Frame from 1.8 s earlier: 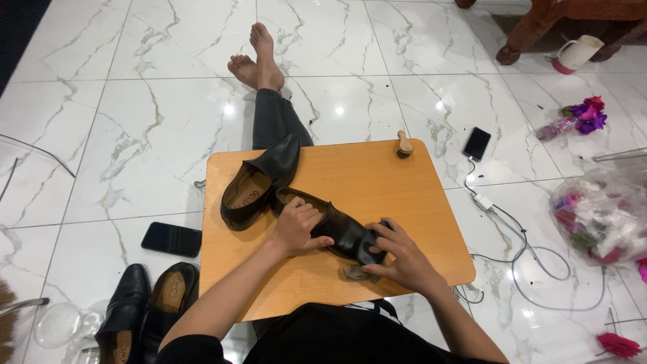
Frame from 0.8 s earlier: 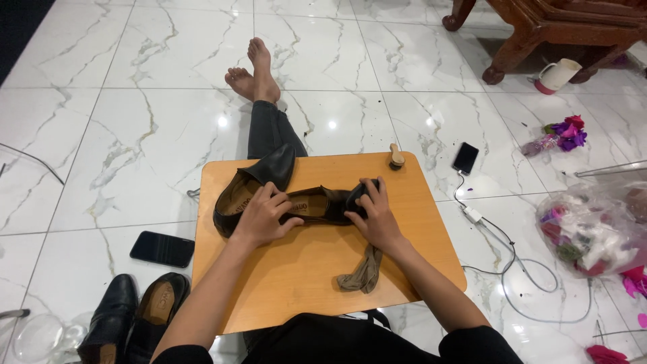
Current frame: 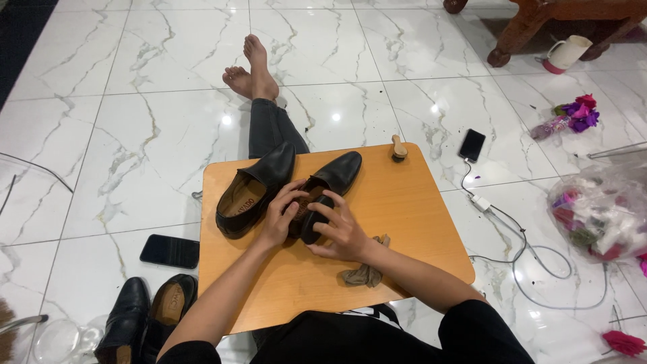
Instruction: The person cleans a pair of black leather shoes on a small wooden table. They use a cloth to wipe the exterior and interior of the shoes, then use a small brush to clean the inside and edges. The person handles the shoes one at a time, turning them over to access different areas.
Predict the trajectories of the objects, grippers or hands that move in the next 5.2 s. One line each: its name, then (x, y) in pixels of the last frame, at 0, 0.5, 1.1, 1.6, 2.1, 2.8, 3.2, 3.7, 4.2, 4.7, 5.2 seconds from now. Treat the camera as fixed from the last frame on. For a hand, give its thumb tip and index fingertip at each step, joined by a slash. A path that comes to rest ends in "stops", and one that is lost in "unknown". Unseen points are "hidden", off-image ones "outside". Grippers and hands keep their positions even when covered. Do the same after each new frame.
black leather loafer: (323, 189) (324, 188) (323, 184) (323, 185) (323, 187) (332, 197) (331, 197) (330, 196) (332, 194) (332, 201) (327, 207)
black oval shoe polishing sponge: (316, 218) (325, 217) (333, 199) (345, 187) (357, 180) (363, 172) (365, 171) (370, 167) (371, 161) (364, 167) (355, 188)
left hand: (297, 199)/(311, 194) (302, 204)/(312, 198) (313, 212)/(308, 205) (311, 215)/(307, 209) (307, 218)/(297, 218) (318, 231)/(307, 222) (317, 230)/(308, 222) (316, 227)/(307, 221) (317, 229)/(308, 221) (306, 234)/(305, 227) (302, 219)/(302, 217)
right hand: (305, 240)/(314, 228) (310, 235)/(318, 208) (323, 210)/(333, 187) (330, 198)/(345, 171) (342, 184)/(361, 165) (347, 170)/(367, 166) (349, 169)/(366, 169) (360, 166)/(379, 158) (366, 165)/(385, 152) (372, 169)/(371, 152) (349, 186)/(358, 179)

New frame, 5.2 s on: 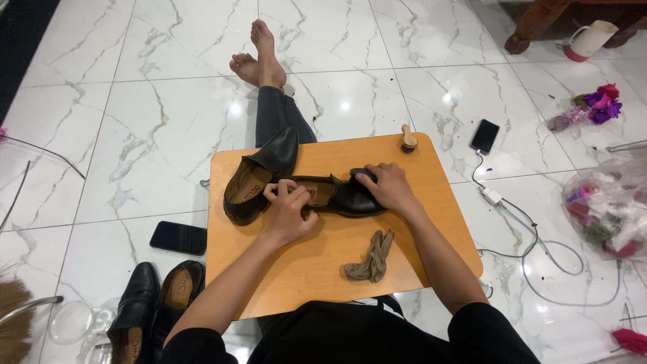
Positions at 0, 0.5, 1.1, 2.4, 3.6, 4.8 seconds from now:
black leather loafer: (334, 196) (335, 242) (329, 237) (286, 247) (306, 237) (314, 240)
black oval shoe polishing sponge: (363, 178) (330, 200) (329, 201) (322, 215) (338, 188) (340, 196)
left hand: (308, 208)/(308, 207) (322, 207)/(309, 216) (297, 204)/(299, 173) (311, 194)/(315, 180) (311, 181)/(313, 172) (307, 209)/(311, 171)
right hand: (357, 176)/(366, 168) (336, 203)/(319, 186) (334, 211)/(323, 183) (315, 240)/(310, 232) (335, 202)/(348, 198) (338, 208)/(345, 199)

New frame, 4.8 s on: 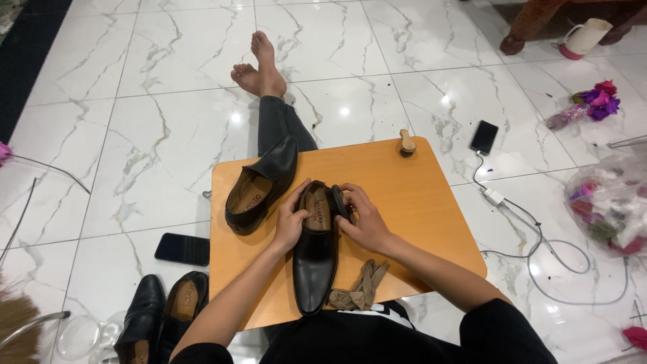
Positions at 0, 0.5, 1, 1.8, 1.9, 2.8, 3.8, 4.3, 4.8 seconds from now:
black leather loafer: (315, 248) (321, 243) (321, 245) (320, 244) (321, 244) (320, 237) (316, 230) stops
black oval shoe polishing sponge: (340, 203) (315, 168) (324, 172) (343, 228) (342, 238) (310, 273) (313, 243) (314, 246) (304, 286)
left hand: (308, 216)/(310, 179) (306, 220)/(286, 178) (308, 212)/(301, 178) (309, 208)/(305, 183) (309, 207)/(305, 183) (308, 205)/(309, 181) (300, 196)/(298, 180) (304, 194)/(302, 178) (303, 196)/(304, 177)
right hand: (338, 215)/(345, 206) (321, 174)/(303, 164) (319, 177)/(312, 164) (341, 238)/(344, 210) (342, 248)/(347, 219) (319, 281)/(301, 278) (322, 253)/(305, 251) (324, 257)/(314, 251) (315, 298)/(304, 287)

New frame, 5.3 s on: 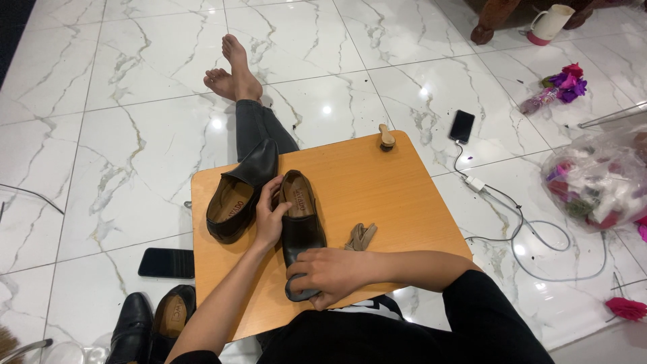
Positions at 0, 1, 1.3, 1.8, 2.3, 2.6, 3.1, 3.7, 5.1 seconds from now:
black leather loafer: (302, 231) (301, 233) (301, 231) (300, 231) (301, 235) (301, 237) (303, 238) (314, 230) (331, 201)
black oval shoe polishing sponge: (300, 287) (295, 234) (290, 285) (292, 249) (293, 229) (293, 225) (297, 221) (306, 234) (323, 187)
left hand: (287, 206)/(282, 178) (288, 198)/(283, 179) (288, 197)/(283, 179) (289, 199)/(283, 180) (279, 193)/(283, 179) (276, 193)/(283, 180) (278, 191)/(284, 178) (300, 194)/(302, 173) (344, 242)/(301, 207)
right hand: (318, 299)/(298, 289) (296, 248)/(286, 237) (292, 298)/(283, 286) (299, 264)/(285, 256) (296, 241)/(284, 230) (296, 234)/(285, 223) (295, 230)/(286, 218) (316, 253)/(307, 238) (331, 195)/(325, 186)

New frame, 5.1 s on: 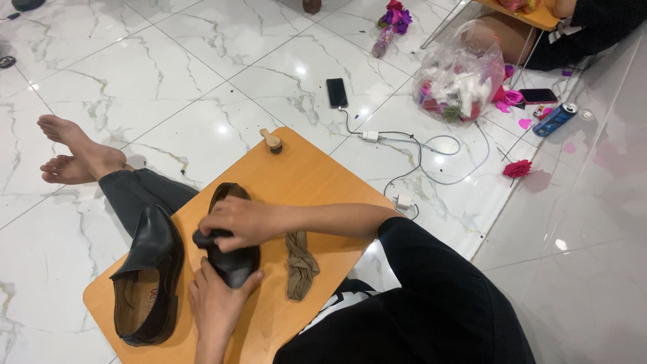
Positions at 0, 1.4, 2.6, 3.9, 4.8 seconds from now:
black leather loafer: (233, 241) (244, 218) (203, 237) (204, 238) (209, 234)
black oval shoe polishing sponge: (209, 238) (210, 277) (220, 226) (223, 202) (230, 177)
left hand: (265, 272)/(207, 263) (221, 263)/(200, 246) (196, 262)/(178, 260) (201, 262)/(180, 259) (183, 265)/(181, 271)
right hand: (221, 241)/(212, 234) (235, 288)/(211, 288) (233, 228)/(208, 231) (235, 201)/(216, 201) (236, 174)/(218, 161)

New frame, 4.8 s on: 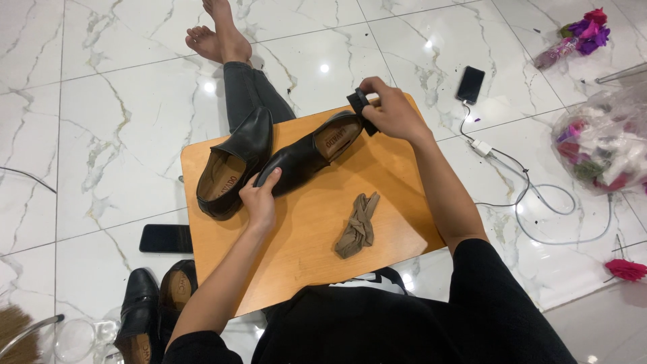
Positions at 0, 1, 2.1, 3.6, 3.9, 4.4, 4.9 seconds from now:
black leather loafer: (310, 154) (308, 149) (315, 148) (311, 141) (305, 148) (301, 155) (308, 175)
black oval shoe polishing sponge: (363, 111) (333, 153) (344, 130) (284, 185) (288, 201) (303, 213) (294, 184)
left hand: (279, 169)/(273, 173) (290, 175)/(280, 173) (317, 194)/(293, 156) (305, 202)/(269, 153) (248, 184)/(277, 155) (281, 177)/(289, 146) (256, 172)/(283, 156)
right hand: (371, 110)/(360, 90) (331, 154)/(339, 132) (343, 119)/(349, 110) (279, 200)/(266, 179) (288, 218)/(269, 198) (312, 225)/(288, 222) (288, 196)/(271, 177)

